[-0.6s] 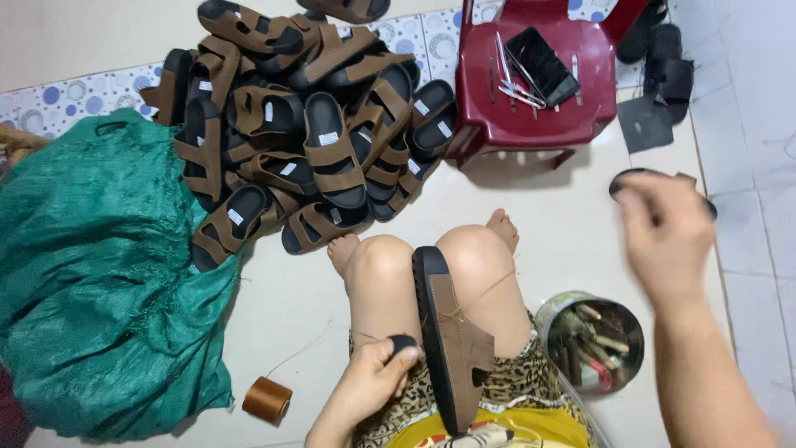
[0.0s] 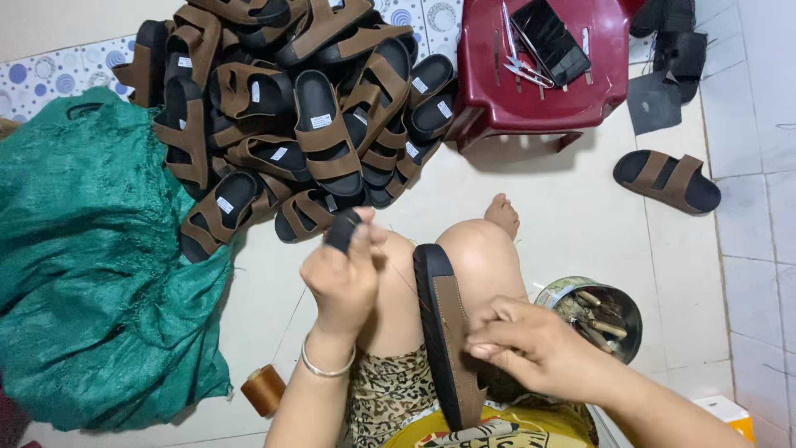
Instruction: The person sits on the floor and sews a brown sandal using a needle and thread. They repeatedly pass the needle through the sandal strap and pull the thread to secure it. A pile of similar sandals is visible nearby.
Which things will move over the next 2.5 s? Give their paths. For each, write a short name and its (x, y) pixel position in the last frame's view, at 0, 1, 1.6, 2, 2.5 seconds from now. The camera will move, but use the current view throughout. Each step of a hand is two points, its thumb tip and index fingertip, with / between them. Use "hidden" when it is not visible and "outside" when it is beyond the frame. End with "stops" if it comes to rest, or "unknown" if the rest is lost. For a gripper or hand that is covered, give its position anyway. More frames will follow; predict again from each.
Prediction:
sewing needle with thread: hidden (444, 314) (432, 311) (426, 305) (443, 303)
left hand: (360, 230)/(372, 220) (435, 342)/(404, 255) (439, 338)/(412, 257) (443, 335)/(408, 274) (443, 322)/(438, 322)
right hand: (478, 349)/(470, 356) (491, 332)/(456, 309) (509, 335)/(452, 304) (448, 318)/(437, 281) (479, 320)/(454, 288)

